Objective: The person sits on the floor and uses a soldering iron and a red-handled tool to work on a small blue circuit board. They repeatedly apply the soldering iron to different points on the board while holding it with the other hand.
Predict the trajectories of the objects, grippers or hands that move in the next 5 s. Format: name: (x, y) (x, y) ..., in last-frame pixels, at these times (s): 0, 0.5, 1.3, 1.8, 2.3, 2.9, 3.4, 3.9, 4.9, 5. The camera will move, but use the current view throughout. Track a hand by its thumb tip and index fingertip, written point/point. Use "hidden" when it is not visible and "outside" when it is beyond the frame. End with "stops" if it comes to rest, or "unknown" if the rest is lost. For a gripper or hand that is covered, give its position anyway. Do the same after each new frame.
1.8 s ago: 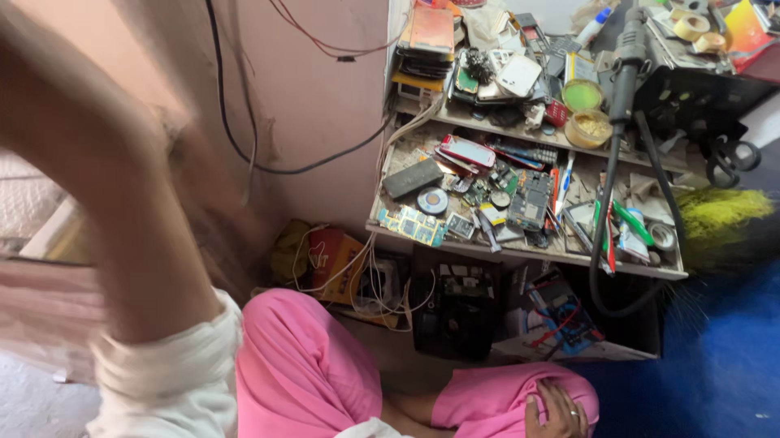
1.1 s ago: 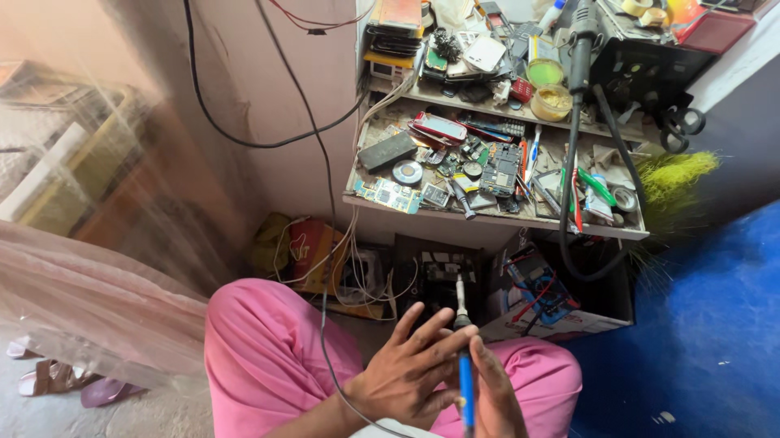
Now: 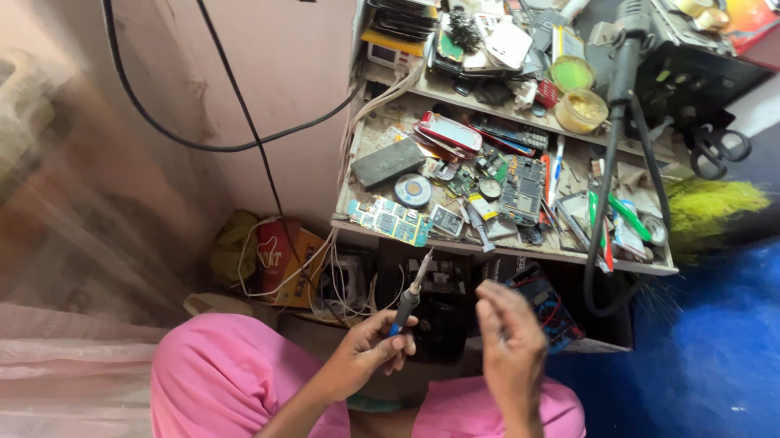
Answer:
blue and grey soldering iron: (407, 303) (410, 315) (415, 319) stops
left hand: (404, 340)/(417, 325) (402, 351)/(415, 336) (405, 355)/(418, 341) (406, 356)/(418, 341) (405, 355)/(417, 340) (408, 356)/(419, 340) (409, 356)/(419, 341) (407, 355)/(419, 340) stops
right hand: (479, 301)/(481, 288) (474, 215)/(476, 210) (483, 213)/(486, 205) (465, 213)/(470, 207) (477, 200)/(481, 195) (468, 209)/(471, 201) (466, 209)/(464, 199) (497, 178)/(498, 173) (469, 367)/(466, 345) (483, 359)/(481, 343)

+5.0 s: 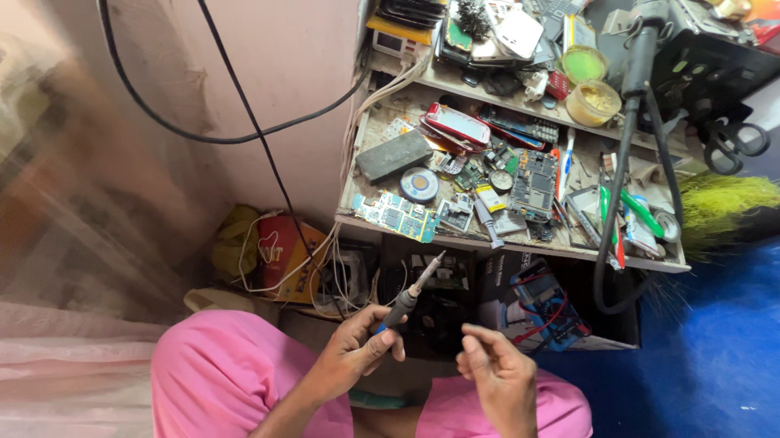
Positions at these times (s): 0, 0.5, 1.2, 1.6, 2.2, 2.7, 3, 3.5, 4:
blue and grey soldering iron: (403, 303) (404, 304) (414, 307) stops
metal tweezers: (562, 214) (562, 214) (568, 217) (572, 192) (572, 207) (570, 215) stops
right hand: (469, 339)/(467, 323) (573, 251)/(578, 243) (573, 230)/(581, 212) (581, 215)/(594, 207) (579, 209)/(580, 204) (537, 249)/(552, 232) (409, 338)/(411, 308) (396, 353)/(397, 326) (396, 360)/(397, 334)

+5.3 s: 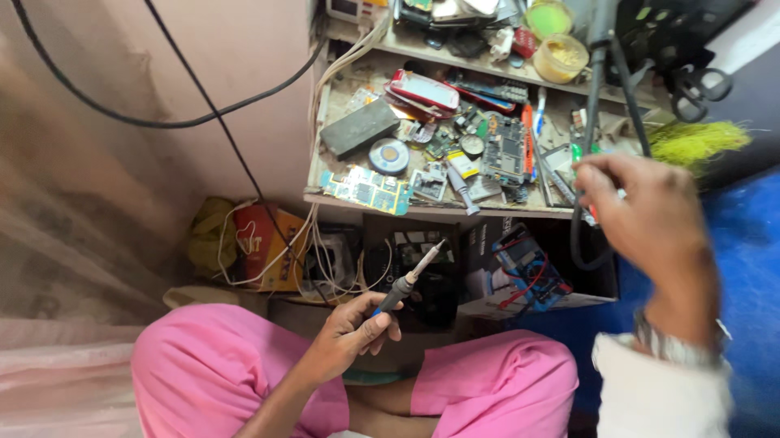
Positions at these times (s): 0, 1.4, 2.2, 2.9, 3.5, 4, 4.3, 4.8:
blue and grey soldering iron: (400, 290) (402, 292) (401, 288) (402, 290) (402, 290) (422, 282) (453, 253) (449, 246)
red utility knife: (528, 140) (542, 126) (473, 150) (491, 158) (471, 153) (573, 207) (555, 261) (519, 227)
grey glue tube: (461, 189) (461, 189) (461, 189) (458, 178) (441, 167) stops
left hand: (384, 319)/(396, 310) (386, 316)/(397, 310) (386, 317)/(399, 308) (386, 317)/(399, 310) (387, 316)/(399, 309) (412, 308)/(420, 294) (445, 275)/(444, 269) (436, 258)/(451, 266)
right hand: (577, 177)/(574, 170) (541, 143)/(549, 156) (474, 206)/(482, 177) (486, 193)/(496, 174) (454, 188)/(474, 168) (585, 246)/(587, 237) (561, 294)/(557, 264) (530, 242)/(530, 215)

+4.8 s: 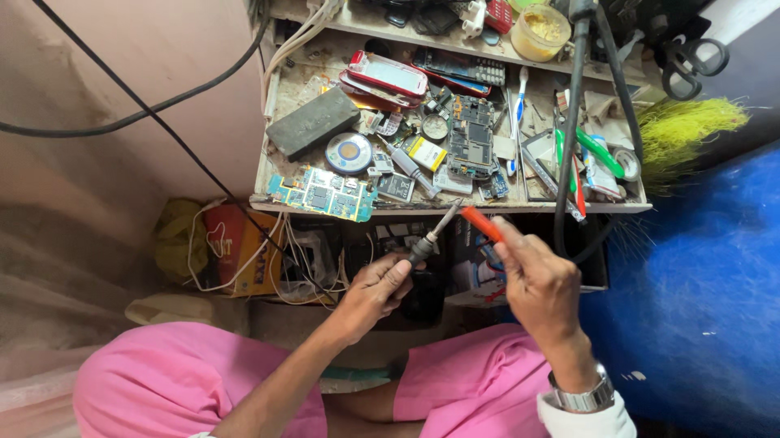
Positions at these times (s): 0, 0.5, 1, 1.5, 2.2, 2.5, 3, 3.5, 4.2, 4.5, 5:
blue and grey soldering iron: (420, 251) (420, 250) (418, 250) (425, 257) (422, 252) (428, 253) (430, 254) (429, 257) (431, 268) (417, 271) (329, 248)
red utility knife: (490, 231) (509, 224) (508, 216) (518, 227) (503, 230) (502, 234) (498, 230) (503, 225) (565, 171) (523, 153) (516, 158)
left hand: (406, 265)/(424, 271) (400, 258)/(423, 269) (396, 258)/(424, 270) (419, 278)/(412, 269) (421, 273)/(406, 261) (423, 273)/(415, 259) (427, 278)/(418, 263) (420, 274)/(430, 267) (414, 282)/(432, 273) (399, 291)/(414, 269) (350, 283)/(329, 240)
right hand: (504, 245)/(502, 217) (512, 239)/(513, 215) (508, 234)/(507, 211) (526, 245)/(528, 221) (514, 248)/(516, 223) (513, 251)/(514, 225) (511, 244)/(512, 220) (512, 237)/(513, 214) (559, 197)/(578, 164) (515, 184)/(535, 147) (535, 197)/(544, 184)

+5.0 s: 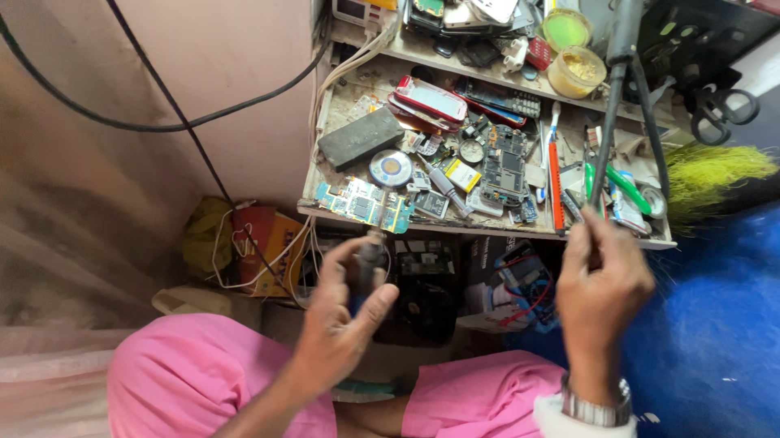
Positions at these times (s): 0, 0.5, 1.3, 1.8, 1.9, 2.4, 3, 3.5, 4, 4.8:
blue and grey soldering iron: (370, 253) (283, 230) (288, 228) stops
red utility knife: (556, 185) (574, 180) (545, 172) (511, 172) (508, 173) stops
left hand: (388, 289)/(371, 245) (318, 239)/(299, 215) stops
right hand: (571, 225)/(581, 213) (579, 202)/(586, 203) (547, 183)/(556, 166) (520, 185)/(517, 169) (517, 185)/(512, 169) (511, 184)/(509, 167) (515, 186)/(514, 168) stops

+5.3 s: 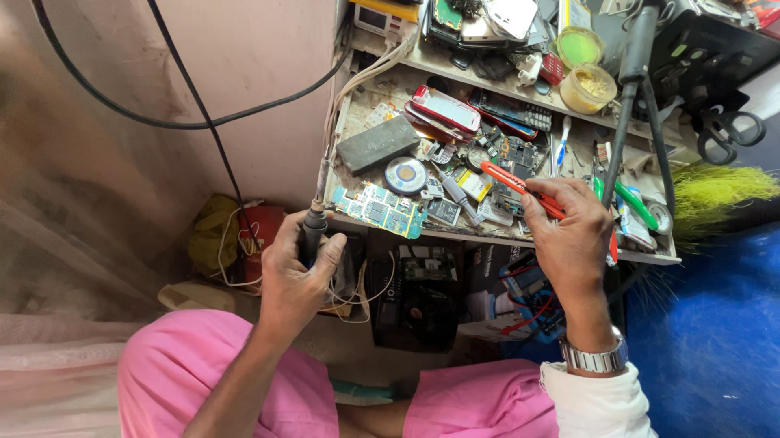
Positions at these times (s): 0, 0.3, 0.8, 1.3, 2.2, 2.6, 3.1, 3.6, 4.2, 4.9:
red utility knife: (522, 189) (520, 188) (522, 188) (525, 189) (438, 222) (421, 215) (416, 213) (419, 215) stops
left hand: (341, 238)/(327, 217) (341, 237)/(328, 218) (341, 237)/(329, 218) (342, 238)/(329, 219) (348, 240)/(335, 231) stops
right hand: (526, 197)/(532, 183) (526, 196)/(531, 183) (526, 197)/(532, 183) (532, 190)/(536, 184) (447, 237)/(451, 212) (431, 229)/(429, 207) (429, 227)/(424, 208) (433, 230)/(428, 210) (434, 229)/(428, 208) (432, 227)/(434, 205)

